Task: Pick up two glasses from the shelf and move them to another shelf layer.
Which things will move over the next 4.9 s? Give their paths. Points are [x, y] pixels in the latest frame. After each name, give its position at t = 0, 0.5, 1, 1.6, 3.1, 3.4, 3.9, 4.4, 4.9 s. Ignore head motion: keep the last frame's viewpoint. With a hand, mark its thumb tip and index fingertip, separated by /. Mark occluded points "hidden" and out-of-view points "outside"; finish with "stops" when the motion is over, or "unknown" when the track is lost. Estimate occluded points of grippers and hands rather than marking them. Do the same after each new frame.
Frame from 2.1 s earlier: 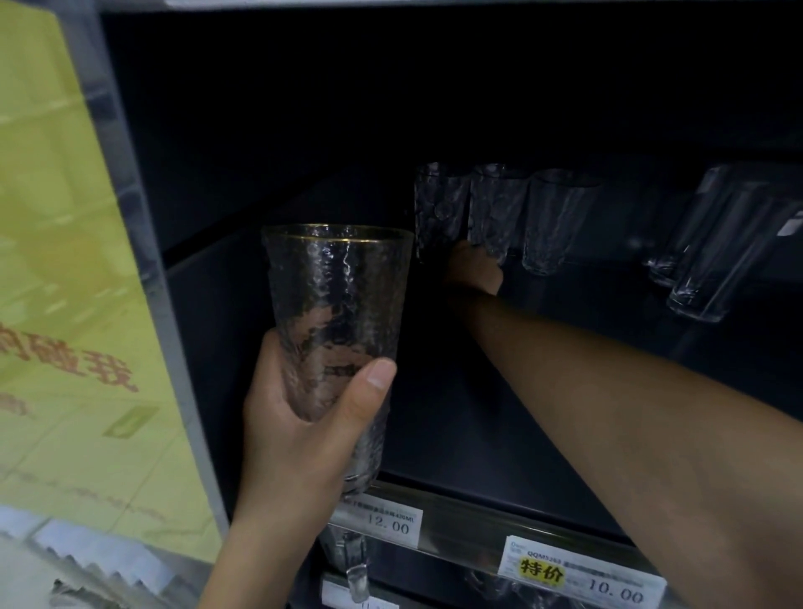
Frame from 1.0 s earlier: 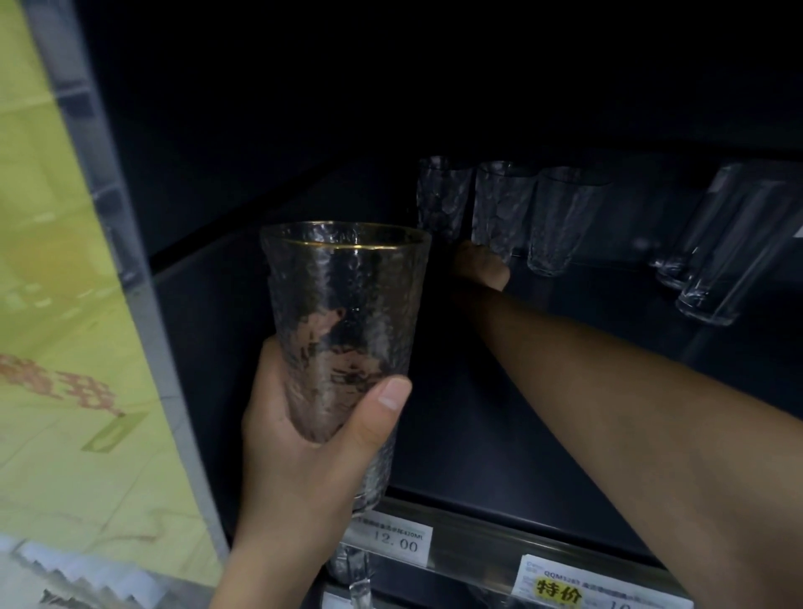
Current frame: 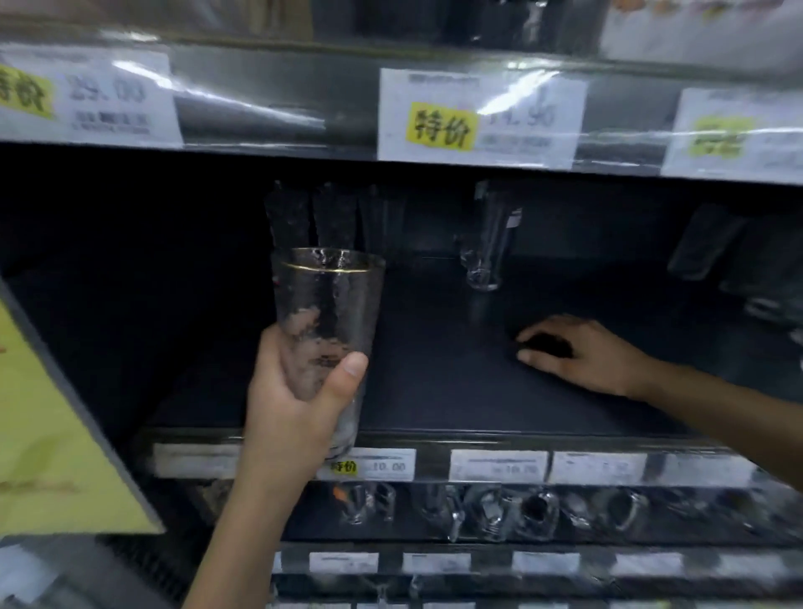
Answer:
tall hammered glass with gold rim: [326, 345] [636, 362] [630, 297] [593, 253] [544, 221] [540, 219] [541, 222] stops
left hand: [360, 361]/[323, 313] [616, 348]/[555, 322] [632, 312]/[576, 280] [615, 262]/[547, 259] [543, 249]/[507, 244] [540, 247]/[501, 242] [539, 251]/[506, 250] [541, 251]/[509, 252] [554, 285]/[535, 272]
right hand: [521, 357]/[515, 346] [669, 370]/[637, 338] [658, 367]/[635, 333] [657, 365]/[633, 332] [664, 366]/[631, 332] [670, 365]/[631, 334] [680, 366]/[630, 333] [664, 364]/[631, 333] [658, 363]/[636, 337]

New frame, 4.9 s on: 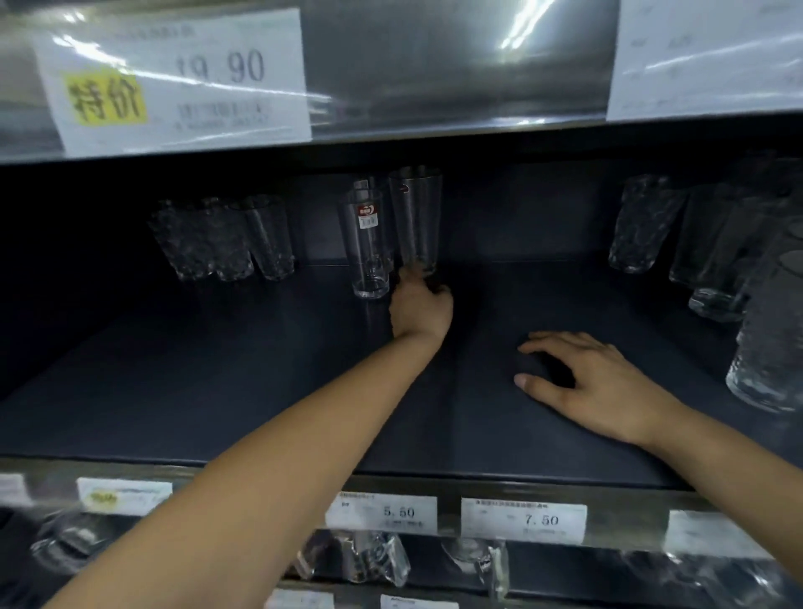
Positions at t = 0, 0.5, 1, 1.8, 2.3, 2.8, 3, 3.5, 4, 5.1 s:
left hand: [435, 287]/[421, 274] [432, 348]/[436, 350] outside outside outside outside outside outside outside unknown
right hand: [516, 378]/[510, 345] [550, 375]/[557, 351] outside unknown

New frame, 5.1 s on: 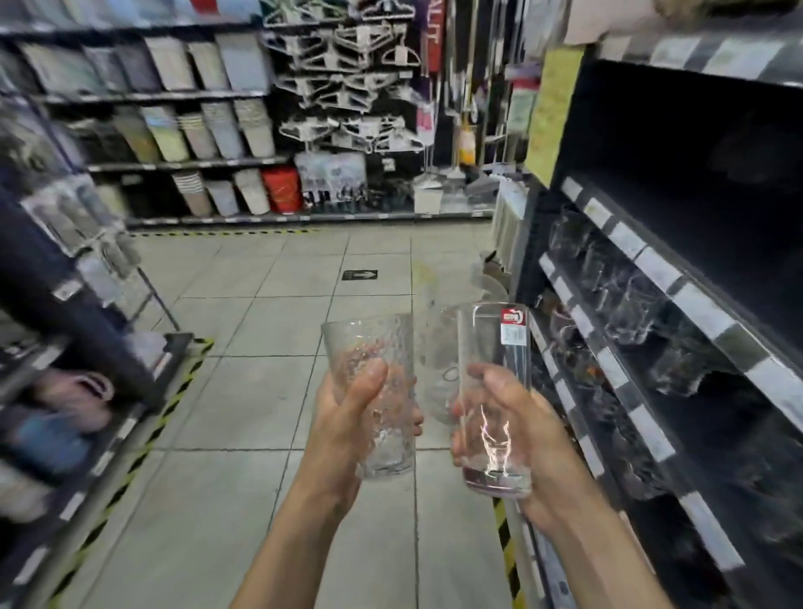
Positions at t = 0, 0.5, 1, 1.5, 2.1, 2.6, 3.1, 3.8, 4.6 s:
hammered glass tumbler: [374, 394] [364, 289] [410, 216] [480, 177] [565, 154] [626, 150] [703, 171] [760, 177] outside
smooth straight glass with red and white label: [494, 398] [461, 299] [470, 223] [528, 171] [582, 144] [620, 152] [725, 180] [763, 192] [795, 189]
left hand: [397, 367]/[404, 353] [378, 271]/[387, 268] [419, 204]/[424, 210] [489, 163]/[490, 181] [577, 138]/[591, 164] [632, 122]/[658, 147] [710, 176]/[730, 170] [753, 192]/[765, 174] outside/[801, 185]
right hand: [478, 387]/[458, 370] [447, 281]/[445, 297] [461, 211]/[458, 233] [524, 166]/[520, 183] [586, 146]/[597, 173] [633, 154]/[647, 179] [714, 188]/[765, 191] [745, 204]/[799, 205] [762, 220]/outside

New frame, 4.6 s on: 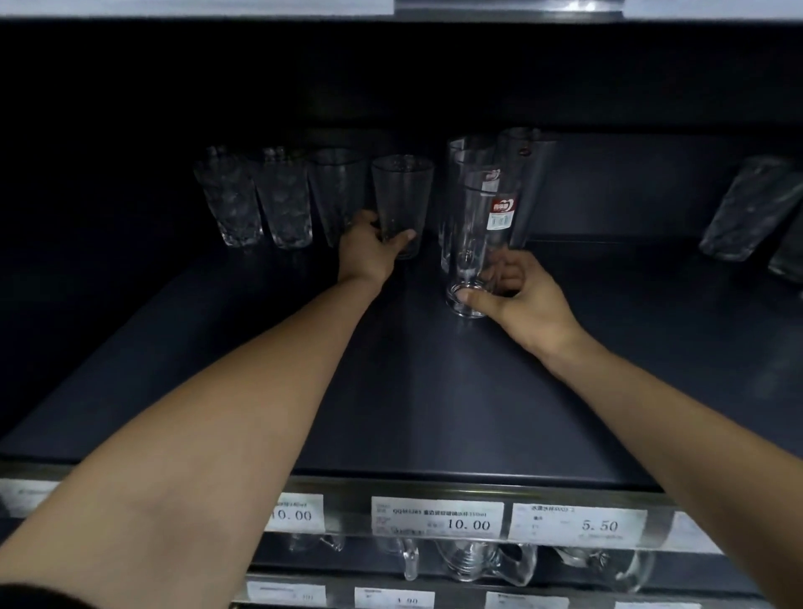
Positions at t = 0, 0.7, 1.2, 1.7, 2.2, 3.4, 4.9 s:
hammered glass tumbler: [401, 206] [401, 199] [406, 200] [405, 199] [405, 200] [354, 190] hidden
smooth straight glass with red and white label: [479, 245] [480, 240] [480, 239] [480, 237] [481, 237] [511, 265] hidden
left hand: [410, 229]/[381, 222] [406, 221]/[384, 230] [411, 224]/[391, 227] [410, 224]/[390, 222] [404, 242]/[382, 233] outside outside

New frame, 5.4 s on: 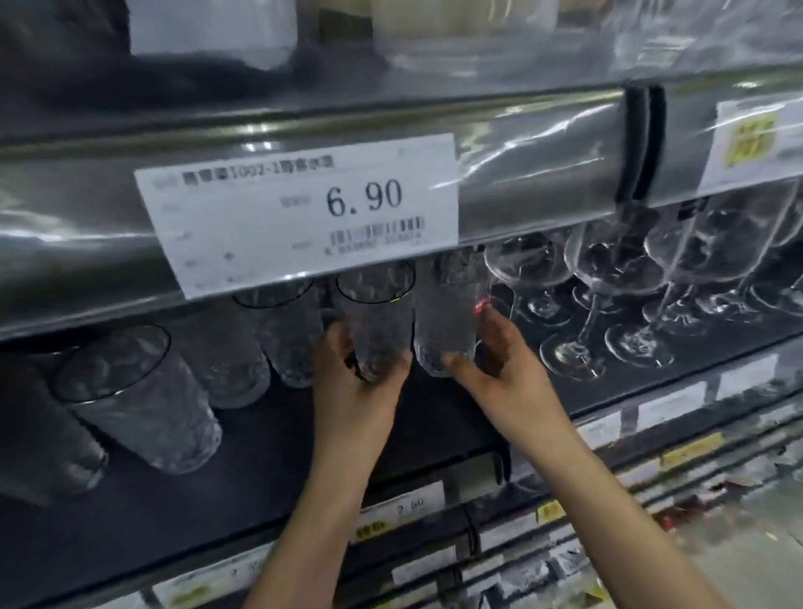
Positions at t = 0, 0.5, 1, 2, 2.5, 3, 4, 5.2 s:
dimpled glass tumbler with gold rim: [376, 316] [381, 327] [361, 390] hidden hidden hidden hidden outside
bark-textured glass with red sticker: [449, 311] [450, 314] [443, 366] hidden hidden hidden outside outside
left hand: [407, 346]/[374, 313] [412, 340]/[371, 316] [402, 403]/[350, 378] unknown
right hand: [442, 355]/[461, 305] [434, 343]/[457, 296] [432, 408]/[434, 330] unknown

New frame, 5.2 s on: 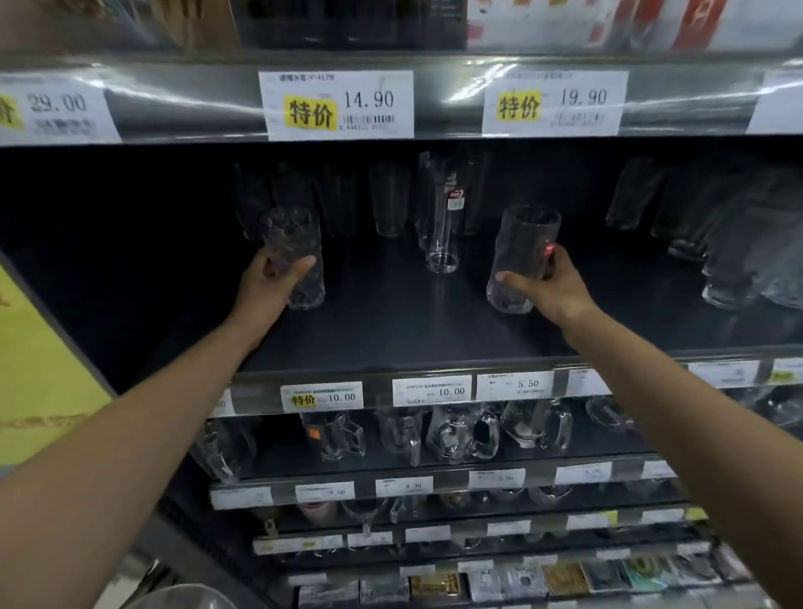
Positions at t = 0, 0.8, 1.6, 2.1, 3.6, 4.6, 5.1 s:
dimpled glass tumbler with gold rim: [295, 257] [291, 233] [287, 220] stops
bark-textured glass with red sticker: [522, 259] [511, 224] [508, 210] [508, 205] [508, 198] stops
left hand: [309, 260]/[298, 254] [311, 243]/[280, 232] [299, 231]/[279, 232] [294, 235]/[279, 237] [293, 233]/[280, 236] [282, 235]/[278, 237] [282, 238]/[279, 241]
right hand: [496, 275]/[529, 248] [489, 254]/[521, 237] [506, 241]/[520, 232] [509, 236]/[522, 228] [509, 229]/[522, 232] [517, 235]/[523, 243] [508, 235]/[521, 247]

